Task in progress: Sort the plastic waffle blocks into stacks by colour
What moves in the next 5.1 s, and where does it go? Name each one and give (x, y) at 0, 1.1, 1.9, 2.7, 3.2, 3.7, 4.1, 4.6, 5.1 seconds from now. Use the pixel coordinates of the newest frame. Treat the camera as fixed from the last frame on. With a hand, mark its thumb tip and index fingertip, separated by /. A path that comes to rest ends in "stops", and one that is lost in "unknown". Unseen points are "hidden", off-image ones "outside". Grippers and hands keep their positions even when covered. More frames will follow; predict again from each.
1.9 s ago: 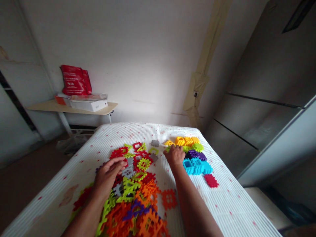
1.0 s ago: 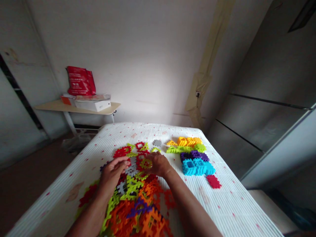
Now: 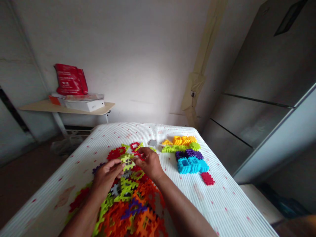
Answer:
lime green waffle block with cross centre: (127, 162) (170, 139) hidden (194, 146) stops
lime green waffle block: (153, 149) (153, 149) (153, 149) (151, 153) (149, 154) (148, 153) (131, 149) (117, 158) (118, 162)
left hand: (127, 163)/(124, 162) (123, 160)/(123, 158) (122, 160)/(122, 159) (118, 160)/(119, 159) (118, 160)/(119, 159) (118, 160)/(119, 159) (121, 161)/(120, 158) (121, 161)/(120, 161) unknown
right hand: (133, 159)/(136, 153) (168, 143)/(173, 140) (184, 140)/(188, 137) (150, 148)/(147, 146) (154, 146)/(155, 145) (150, 151)/(151, 147) (137, 145)/(135, 145) (124, 157)/(121, 156) (117, 168)/(123, 157)

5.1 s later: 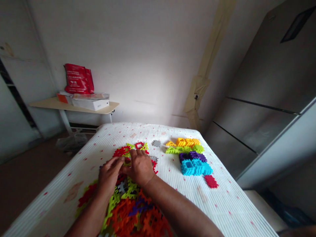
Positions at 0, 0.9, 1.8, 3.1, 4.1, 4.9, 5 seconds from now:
lime green waffle block: (144, 147) (144, 147) (144, 147) (138, 168) (140, 162) stops
right hand: (125, 166)/(130, 156) (178, 148)/(182, 145) unknown

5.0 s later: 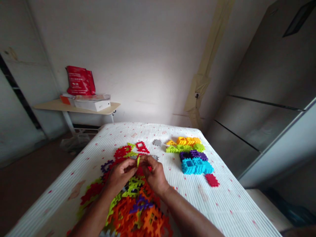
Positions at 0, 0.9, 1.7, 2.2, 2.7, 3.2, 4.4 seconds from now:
lime green waffle block: (138, 161) (137, 165) (136, 163) (140, 161) (150, 156) (170, 144) (170, 144)
left hand: (137, 168)/(138, 165) (135, 163)/(135, 166) (134, 163)/(129, 163) (135, 164)/(132, 165) stops
right hand: (144, 169)/(139, 164) (144, 171)/(134, 169) (140, 172)/(140, 162) (144, 168)/(140, 162) (155, 159)/(150, 149) (172, 146)/(169, 143) (170, 150)/(171, 146)

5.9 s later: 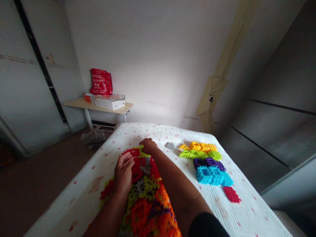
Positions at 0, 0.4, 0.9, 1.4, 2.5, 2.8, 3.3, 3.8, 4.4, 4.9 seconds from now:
lime green waffle block: (141, 147) (142, 149) (149, 148) (154, 164) (159, 161) (158, 162) (152, 164) (155, 165) (172, 155) (179, 153)
left hand: (134, 159)/(130, 153) (134, 159)/(131, 153) (136, 159)/(134, 154) (150, 166)/(150, 161) (153, 170)/(153, 169) (153, 171)/(151, 173) (149, 163)/(152, 166) (150, 163)/(151, 170) (151, 166)/(150, 169) (150, 166)/(150, 168)
right hand: (143, 149)/(140, 144) (141, 154)/(141, 147) (151, 154)/(150, 147) (158, 171)/(152, 159) (157, 168)/(158, 160) (155, 169)/(157, 161) (155, 168)/(158, 160) (155, 170)/(153, 159) (173, 158)/(169, 150) unknown

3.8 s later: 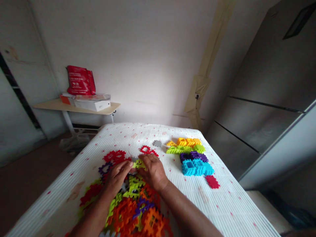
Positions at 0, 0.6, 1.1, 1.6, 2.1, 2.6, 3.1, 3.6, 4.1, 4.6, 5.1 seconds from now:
lime green waffle block: (139, 164) (156, 152) (165, 150) (171, 148) hidden hidden hidden hidden hidden hidden hidden
lime green waffle block: hidden (144, 167) (144, 167) (144, 167) (144, 167) (141, 163) (138, 158) (137, 160) (138, 160) (135, 163) (171, 146)
left hand: (133, 163)/(135, 169) (135, 166)/(135, 169) (135, 166)/(135, 167) (136, 166)/(135, 169) (134, 165)/(135, 167) (134, 166)/(136, 166) (135, 166)/(135, 167) (131, 163)/(131, 161) stops
right hand: (140, 169)/(137, 159) (158, 155)/(154, 148) unknown

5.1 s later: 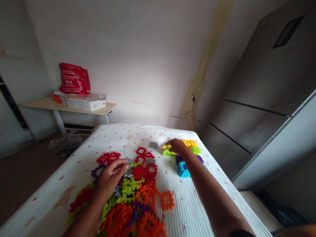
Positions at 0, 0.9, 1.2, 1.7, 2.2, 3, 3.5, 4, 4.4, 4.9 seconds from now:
lime green waffle block: (134, 165) (134, 165) (134, 165) (134, 166) (132, 157) (132, 156) (130, 160) (154, 149) (168, 148) (168, 149)
left hand: (129, 165)/(128, 163) (128, 165)/(128, 164) (127, 165)/(128, 164) (126, 164)/(127, 163) (126, 163)/(127, 163) (126, 163)/(126, 166) (127, 165)/(126, 169) stops
right hand: (171, 150)/(166, 145) (170, 152)/(165, 148) (157, 151)/(154, 147) (134, 168)/(139, 162) (132, 163)/(133, 151) (135, 156)/(132, 152) (134, 166)/(132, 152) (155, 153)/(152, 146) (171, 150)/(167, 145) (171, 150)/(166, 146)

